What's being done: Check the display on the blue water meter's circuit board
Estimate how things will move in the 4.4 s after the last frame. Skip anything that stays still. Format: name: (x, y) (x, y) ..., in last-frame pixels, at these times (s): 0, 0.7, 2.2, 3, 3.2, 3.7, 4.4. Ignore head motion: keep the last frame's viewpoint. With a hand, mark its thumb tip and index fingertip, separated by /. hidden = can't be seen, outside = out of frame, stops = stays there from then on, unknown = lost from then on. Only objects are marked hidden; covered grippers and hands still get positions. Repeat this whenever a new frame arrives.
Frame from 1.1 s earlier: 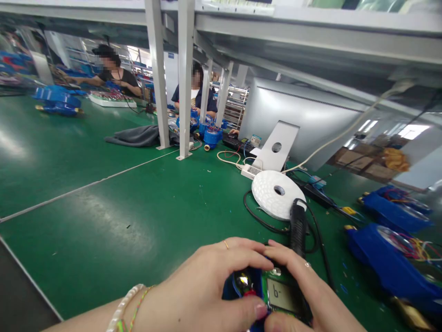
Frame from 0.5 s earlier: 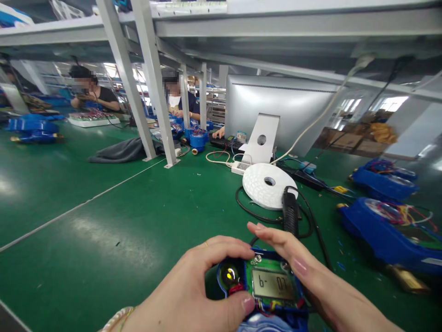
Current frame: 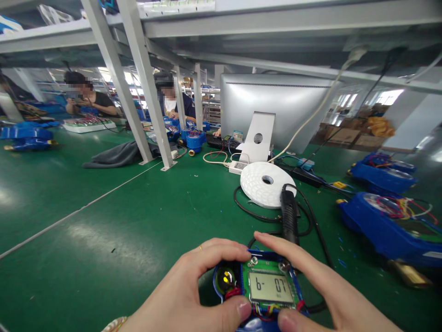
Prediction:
blue water meter: (260, 318) outside outside outside outside outside outside
left hand: (247, 302)/(251, 259) (252, 331)/(247, 246) (255, 303)/(259, 247) (254, 320)/(271, 274) (282, 331)/(267, 266) (283, 319)/(267, 255) (277, 318)/(268, 256)
right hand: (273, 312)/(260, 244) (257, 299)/(247, 262) unknown

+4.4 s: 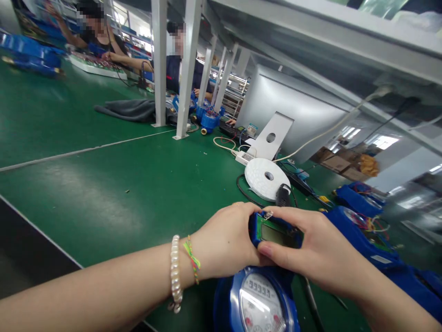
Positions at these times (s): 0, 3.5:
blue water meter: (258, 293) (261, 276)
green circuit board with LCD display: (278, 234) (272, 251)
left hand: (274, 259)/(271, 223) (258, 256)/(255, 229)
right hand: (263, 243)/(260, 232) (280, 262)/(271, 229)

